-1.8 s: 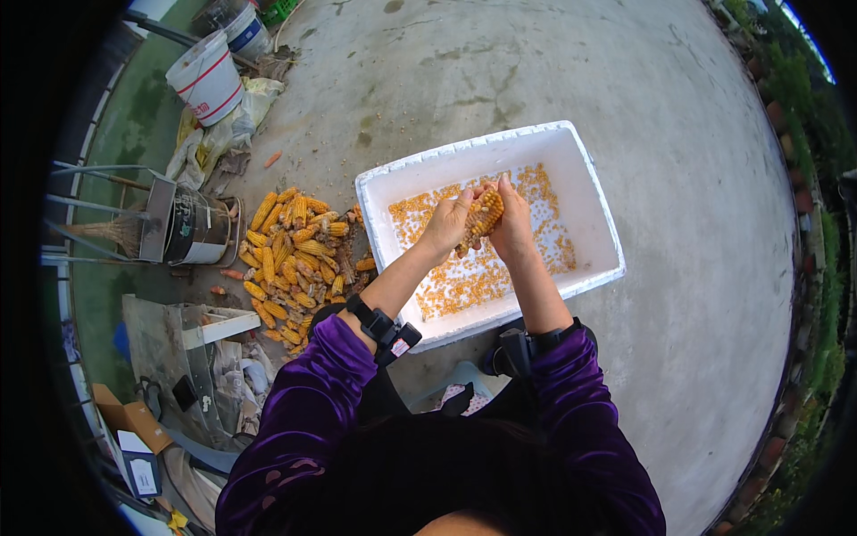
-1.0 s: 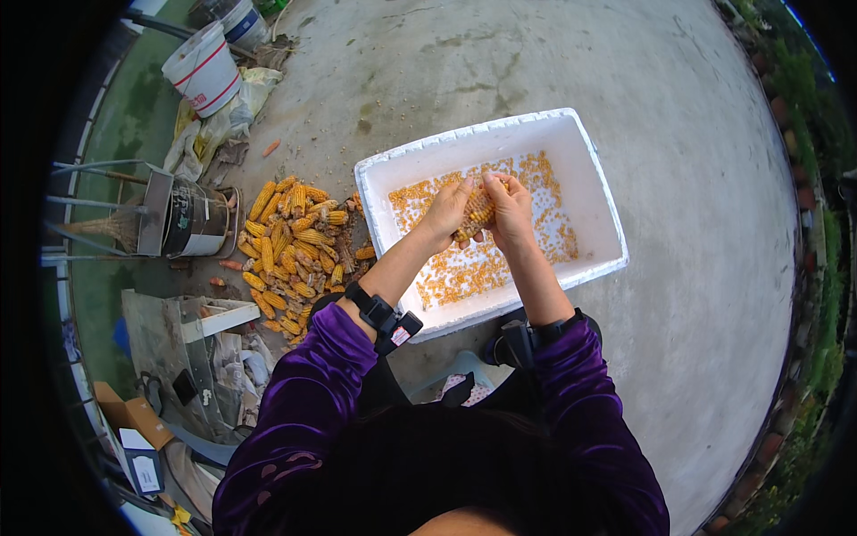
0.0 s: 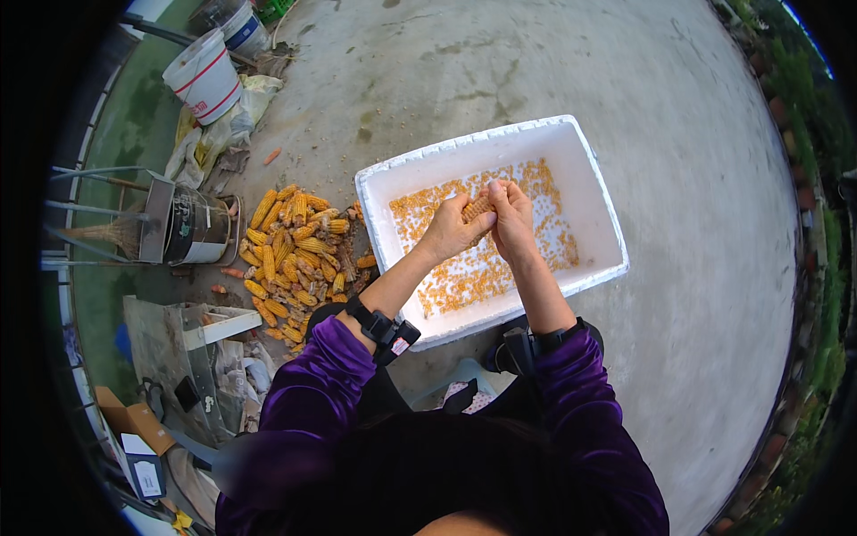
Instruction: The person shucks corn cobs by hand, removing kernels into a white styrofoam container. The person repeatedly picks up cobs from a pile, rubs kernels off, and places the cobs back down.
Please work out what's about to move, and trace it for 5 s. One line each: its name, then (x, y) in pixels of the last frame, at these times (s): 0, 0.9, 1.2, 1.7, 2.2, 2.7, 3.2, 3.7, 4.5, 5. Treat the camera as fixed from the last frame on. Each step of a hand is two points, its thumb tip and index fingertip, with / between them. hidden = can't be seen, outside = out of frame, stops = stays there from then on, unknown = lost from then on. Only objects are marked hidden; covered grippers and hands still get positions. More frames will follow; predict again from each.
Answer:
partly shelled corn cob: (478, 209) (474, 213) (477, 212) (477, 214) (469, 194) (465, 191) (467, 198) stops
left hand: (491, 215)/(480, 213) (461, 188)/(476, 207) (462, 190)/(477, 204) (465, 196)/(474, 215) (458, 185)/(461, 194) (453, 188)/(465, 183) (464, 196)/(472, 192) (465, 198)/(469, 185) (460, 194)/(467, 181) (457, 187)/(477, 184)
right hand: (493, 186)/(487, 182) (475, 195)/(484, 175) (476, 193)/(481, 175) (493, 186)/(487, 181) (480, 196)/(473, 190) (469, 206)/(468, 195) (474, 203)/(474, 198) (477, 201)/(481, 200) (470, 211)/(470, 203) (583, 177)/(560, 163)

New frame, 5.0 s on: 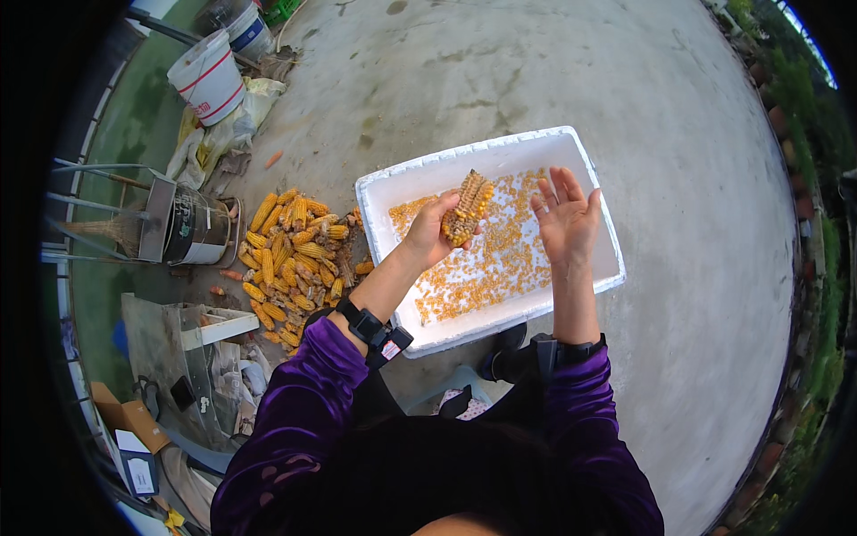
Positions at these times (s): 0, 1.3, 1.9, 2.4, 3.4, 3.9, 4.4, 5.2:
partly shelled corn cob: (467, 208) (480, 219) (478, 223) (474, 218) (471, 218) (472, 217) (474, 211) (469, 221)
left hand: (457, 196)/(477, 193) (486, 231)/(481, 220) (489, 234)/(481, 221) (482, 236)/(477, 221) (464, 197)/(478, 215) (455, 188)/(480, 214) (483, 233)/(477, 217) (476, 229)/(481, 218)
right hand: (582, 188)/(560, 174) (498, 200)/(487, 196) (493, 199)/(487, 199) (480, 204)/(484, 201) (492, 199)/(483, 185) (491, 201)/(483, 185) (504, 192)/(486, 183) (489, 201)/(484, 192)

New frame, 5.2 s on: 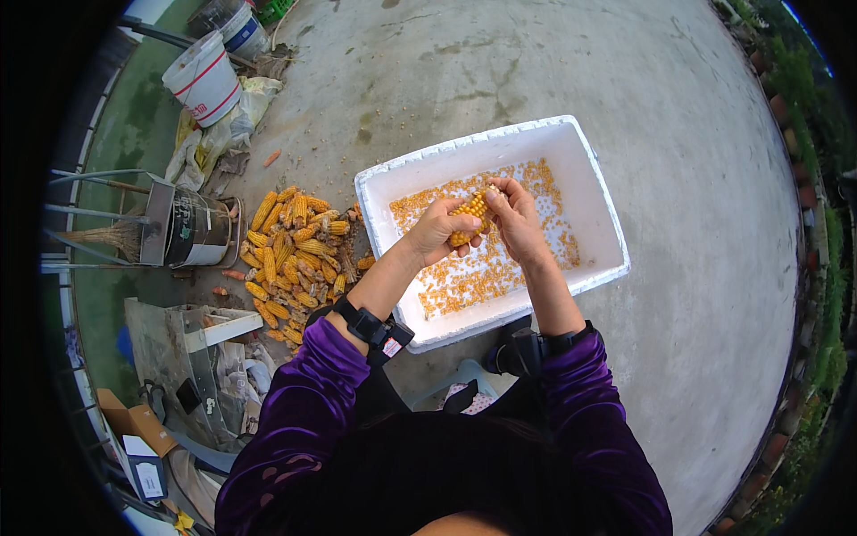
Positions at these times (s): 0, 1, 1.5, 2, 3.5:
left hand: (477, 222)/(481, 211) (485, 229)/(480, 203) (483, 223)/(476, 198) stops

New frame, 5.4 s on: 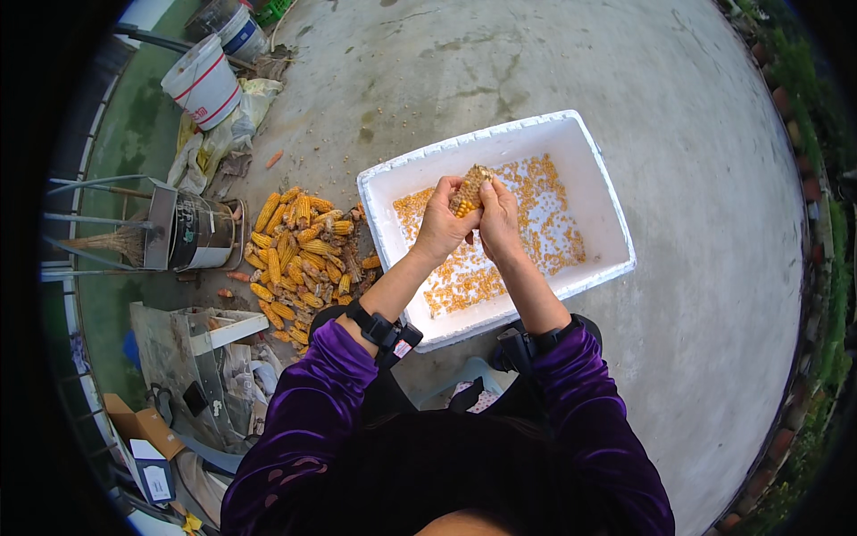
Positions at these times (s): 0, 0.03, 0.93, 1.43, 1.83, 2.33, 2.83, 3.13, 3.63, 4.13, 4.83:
partly shelled corn cob: (470, 192) (470, 192) (466, 193) (465, 200) (466, 195) (459, 192) (456, 196) (451, 200) (454, 197) (459, 193) (468, 188)
left hand: (485, 208)/(471, 186) (485, 208)/(471, 186) (451, 175)/(475, 186) (454, 176)/(474, 198) (453, 175)/(474, 188) (445, 177)/(469, 184) (443, 184)/(464, 192) (438, 181)/(467, 190) (441, 177)/(466, 184) (449, 183)/(466, 190) (458, 187)/(478, 189)
right hand: (485, 183)/(471, 183) (487, 183)/(472, 183) (498, 181)/(486, 181) (472, 189)/(468, 179) (469, 196)/(466, 180) (460, 201)/(461, 180) (459, 207)/(463, 190) (475, 197)/(466, 191) (463, 205)/(463, 183) (472, 202)/(463, 203) (485, 190)/(474, 212)

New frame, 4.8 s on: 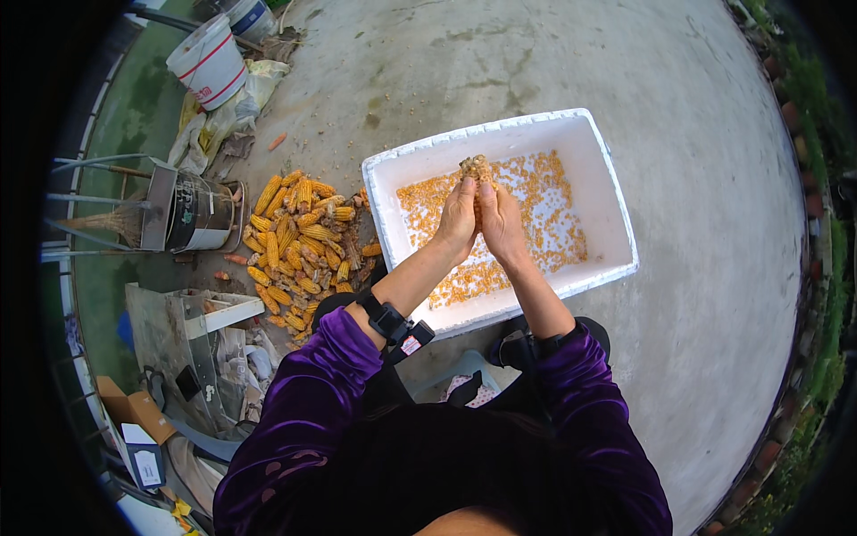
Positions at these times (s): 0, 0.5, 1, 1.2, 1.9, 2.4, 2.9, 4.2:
partly shelled corn cob: (477, 180) (465, 183) (486, 201) (486, 205) (481, 197) (476, 193) (473, 205) (487, 203)
left hand: (467, 178)/(487, 181) (456, 175)/(478, 176) (477, 182)/(478, 173) (486, 192)/(485, 178) (478, 190)/(478, 176) (465, 185)/(463, 176) (483, 223)/(478, 206) (488, 217)/(488, 199)
right hand: (495, 183)/(482, 205) (476, 194)/(487, 178) (499, 183)/(477, 194) (499, 187)/(480, 201) (496, 184)/(487, 211) (509, 185)/(489, 186) (489, 195)/(484, 201) (492, 195)/(497, 199)

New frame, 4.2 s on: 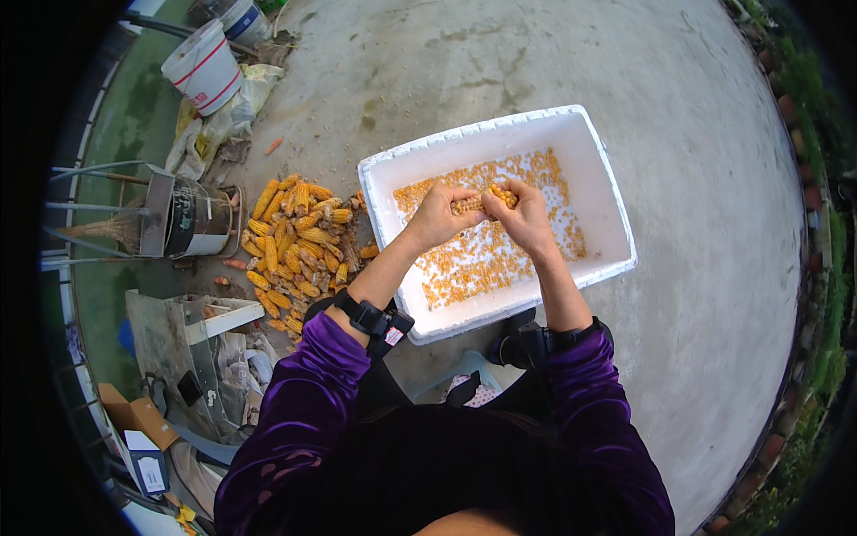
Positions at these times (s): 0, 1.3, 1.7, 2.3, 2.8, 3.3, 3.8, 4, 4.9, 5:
partly shelled corn cob: (482, 202) (482, 218) (478, 218) (469, 217) (468, 223) (471, 220) (472, 226) (469, 218) (408, 195) (318, 177)
left hand: (484, 216)/(483, 198) (489, 201)/(484, 224) (478, 194)/(474, 221) (466, 175)/(492, 206) (476, 184)/(492, 215) (471, 183)/(488, 220) (475, 187)/(487, 233) (466, 184)/(486, 222) (400, 211)/(393, 191) (325, 191)/(317, 182)
right hand: (487, 194)/(492, 199) (489, 191)/(478, 197) (481, 189)/(480, 200) (501, 180)/(477, 189) (492, 185)/(481, 200) (498, 182)/(479, 192) (492, 181)/(479, 198) (492, 188)/(482, 188) (488, 206)/(494, 178) (485, 208)/(490, 181)

